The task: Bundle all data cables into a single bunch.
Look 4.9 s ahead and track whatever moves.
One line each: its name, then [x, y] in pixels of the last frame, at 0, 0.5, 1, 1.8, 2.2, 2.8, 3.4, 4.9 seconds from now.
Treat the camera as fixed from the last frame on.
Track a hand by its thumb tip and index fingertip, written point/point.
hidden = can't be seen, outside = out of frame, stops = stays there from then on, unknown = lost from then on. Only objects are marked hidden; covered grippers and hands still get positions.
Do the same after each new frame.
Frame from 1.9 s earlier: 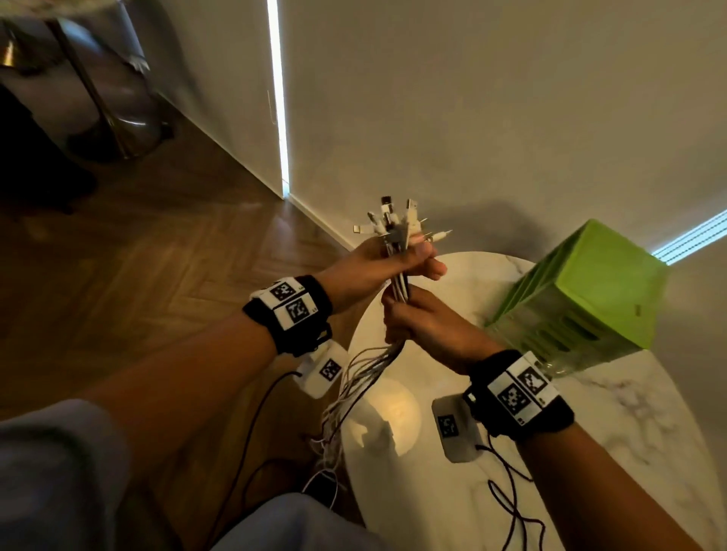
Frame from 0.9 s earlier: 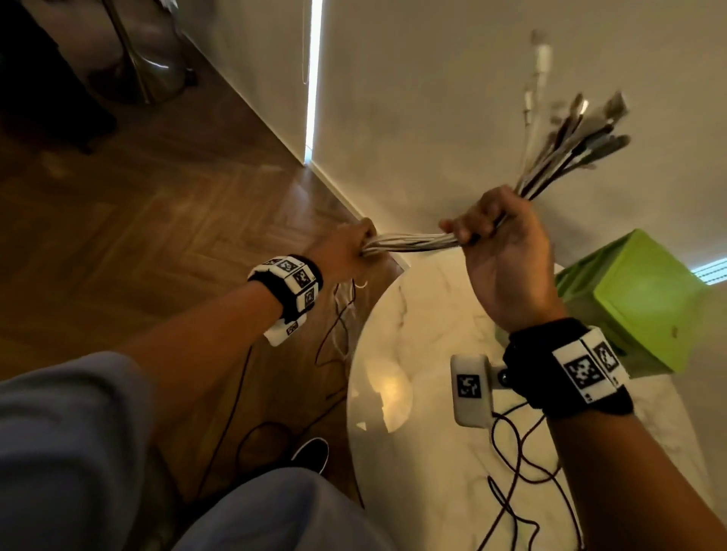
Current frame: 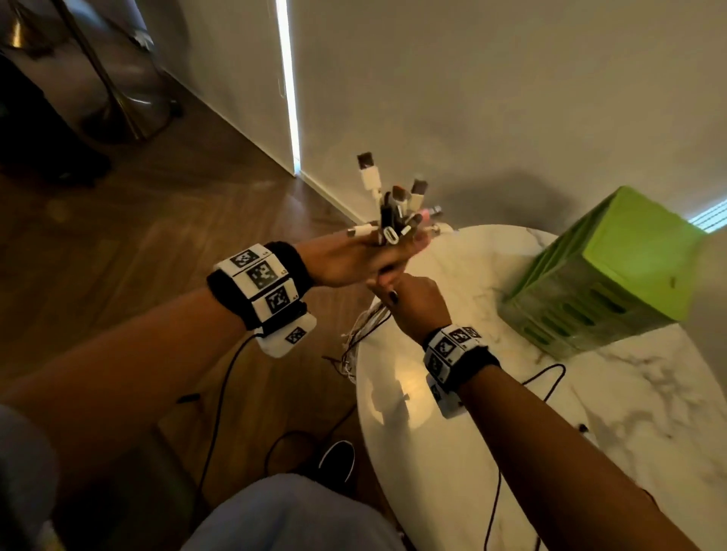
bundle of white and black data cables: [389, 256] [496, 283] [624, 390] [629, 411] [613, 387] [574, 343] [603, 359] [564, 270]
black data cable: [551, 386] [551, 386] [693, 542] outside outside [715, 510] outside [724, 509]
left hand: [421, 240]/[405, 270] [545, 280]/[513, 275] [657, 413]/[635, 406] [658, 433]/[638, 435] [652, 405]/[645, 398] [630, 345]/[617, 347] [634, 358]/[627, 378] [598, 239]/[594, 268]
right hand: [374, 286]/[379, 292] [436, 395]/[440, 366] [677, 526]/[674, 531] [645, 447]/[638, 444] [655, 440]/[644, 434] [634, 406]/[609, 411] [617, 402]/[591, 415] [570, 434]/[571, 467]

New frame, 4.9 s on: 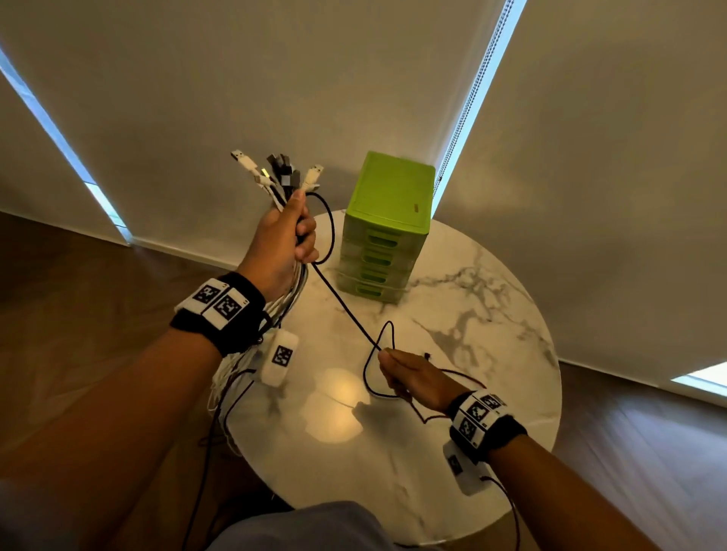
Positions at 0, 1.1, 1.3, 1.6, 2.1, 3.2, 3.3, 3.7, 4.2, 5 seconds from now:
bundle of white and black data cables: [290, 227] [286, 222] [337, 247] [344, 271] [289, 232] [330, 271] [312, 254] [295, 246] [266, 249] [361, 296]
black data cable: [369, 339] [381, 339] [388, 291] [374, 315] [372, 336] [367, 318] [371, 324] [341, 369] [334, 365] [404, 316]
left hand: [302, 194]/[306, 217] [299, 203]/[300, 218] [353, 245]/[356, 256] [369, 245]/[369, 270] [301, 223]/[310, 230] [342, 261]/[346, 272] [325, 251]/[332, 259] [312, 248]/[311, 250] [288, 242]/[288, 242] [396, 298]/[398, 300]
right hand: [379, 352]/[391, 377] [386, 347]/[399, 374] [395, 289]/[397, 315] [375, 254]/[358, 279] [377, 346]/[385, 376] [376, 331]/[375, 354] [385, 344]/[388, 372] [401, 350]/[410, 360] [333, 391]/[331, 414] [375, 324]/[364, 335]

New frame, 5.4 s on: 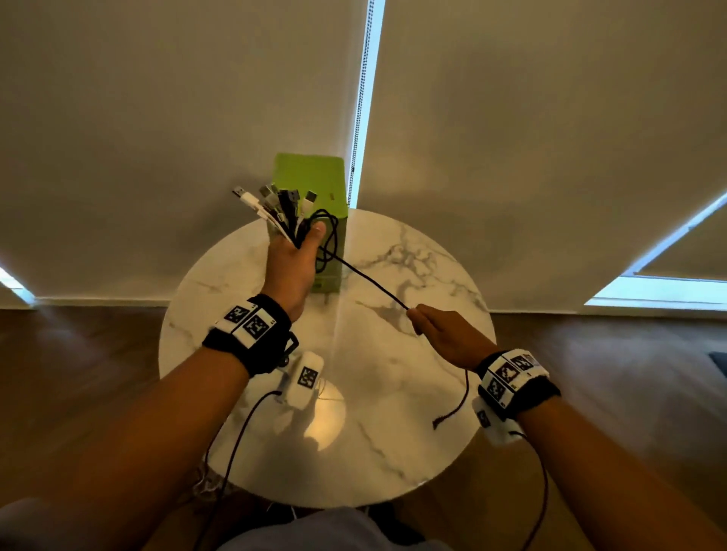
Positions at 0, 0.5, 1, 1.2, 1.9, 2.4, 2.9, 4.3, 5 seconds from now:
bundle of white and black data cables: [293, 241] [422, 285] [465, 336] [441, 319] [414, 301] [405, 304] [380, 294] [329, 276] [349, 278]
black data cable: [386, 292] [473, 347] [482, 376] [498, 360] [476, 330] [423, 351] [432, 351] [401, 302] [384, 354]
left hand: [322, 222]/[308, 209] [442, 283]/[447, 279] [496, 336]/[501, 325] [467, 307]/[473, 306] [435, 281]/[442, 283] [425, 278]/[430, 289] [397, 261]/[404, 273] [340, 233]/[346, 252] [363, 246]/[363, 271]
right hand: [412, 310]/[418, 333] [501, 374]/[497, 388] [477, 367]/[475, 365] [504, 393]/[490, 401] [472, 359]/[463, 368] [398, 352]/[408, 327] [443, 365]/[448, 345] [424, 308]/[418, 328] [353, 309]/[354, 297]

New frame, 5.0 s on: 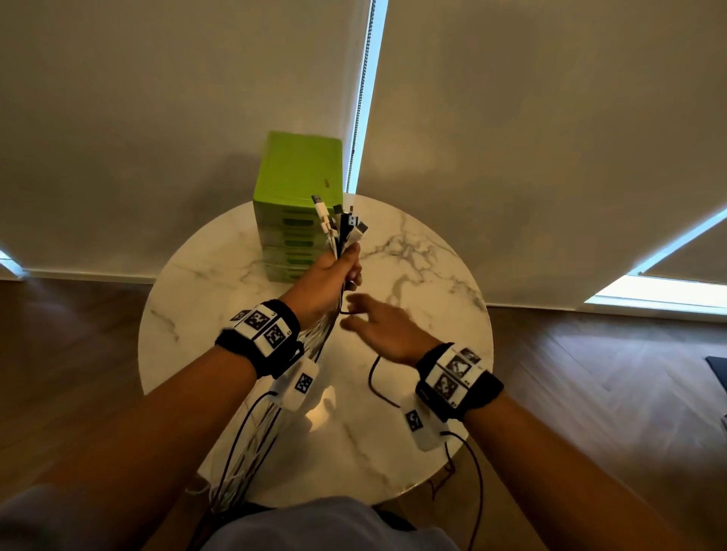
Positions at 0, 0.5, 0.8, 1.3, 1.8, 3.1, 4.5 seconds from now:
bundle of white and black data cables: [338, 278] [303, 291] [274, 286] [254, 324] [152, 314] [195, 289] [283, 292]
black data cable: [373, 364] [358, 369] [337, 369] [319, 373] [210, 442] hidden hidden
left hand: [356, 243]/[354, 271] [326, 251]/[335, 264] [296, 255]/[294, 245] [285, 372]/[290, 354] [202, 379]/[206, 382] [183, 208]/[199, 231] [235, 319]/[242, 355]
right hand: [341, 311]/[345, 296] [297, 312]/[305, 291] [276, 300]/[254, 284] [241, 307]/[248, 310] [121, 268]/[130, 279] [184, 292]/[191, 312] [243, 232]/[254, 241]

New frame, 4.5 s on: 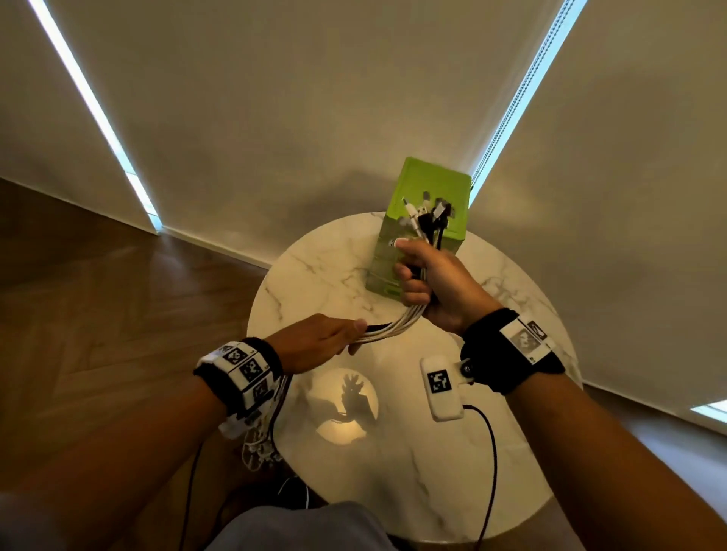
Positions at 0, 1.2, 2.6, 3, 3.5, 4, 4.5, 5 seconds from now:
bundle of white and black data cables: [413, 307] [412, 282] [425, 284] [432, 275] [442, 291] [423, 324] [442, 312] [431, 317]
left hand: [365, 319]/[356, 352] [368, 283]/[364, 295] [422, 353]/[414, 363] [421, 361]/[403, 356] [379, 337]/[386, 328] [415, 325]/[425, 271] [402, 289]/[402, 284] [422, 266]/[429, 259]
right hand: [395, 245]/[405, 255] [422, 267]/[429, 300] [405, 266]/[407, 285] [413, 254]/[424, 274] [418, 275]/[438, 305] [383, 354]/[395, 341] [420, 327]/[416, 325] [398, 328]/[411, 287]

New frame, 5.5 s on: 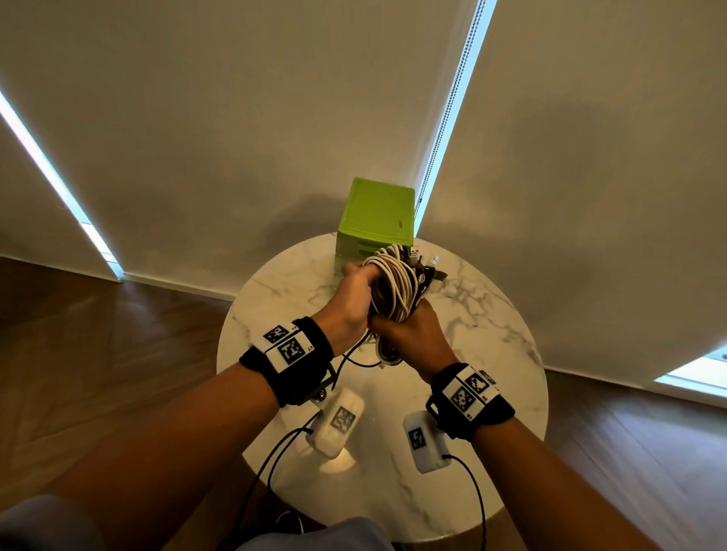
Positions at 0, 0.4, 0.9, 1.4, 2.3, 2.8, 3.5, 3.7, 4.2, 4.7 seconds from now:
bundle of white and black data cables: [394, 298] [396, 299] [395, 300] [456, 280] [422, 289] [421, 305] [424, 297] [424, 302] [433, 310] [440, 308]
left hand: [382, 270]/[396, 269] [440, 305]/[380, 234] [432, 293]/[405, 260] [389, 303]/[395, 344] [392, 291]/[410, 301] [392, 313]/[389, 331] [399, 295]/[406, 295] [393, 288]/[401, 297] [403, 298]/[395, 294] [389, 285]/[382, 256]
right hand: [368, 321]/[373, 294] [373, 315]/[374, 316] [366, 324]/[369, 284] [416, 280]/[419, 283] [400, 302]/[390, 297] [401, 332]/[389, 324] [400, 321]/[392, 311] [402, 325]/[395, 314] [411, 338]/[391, 317] [419, 336]/[409, 322]

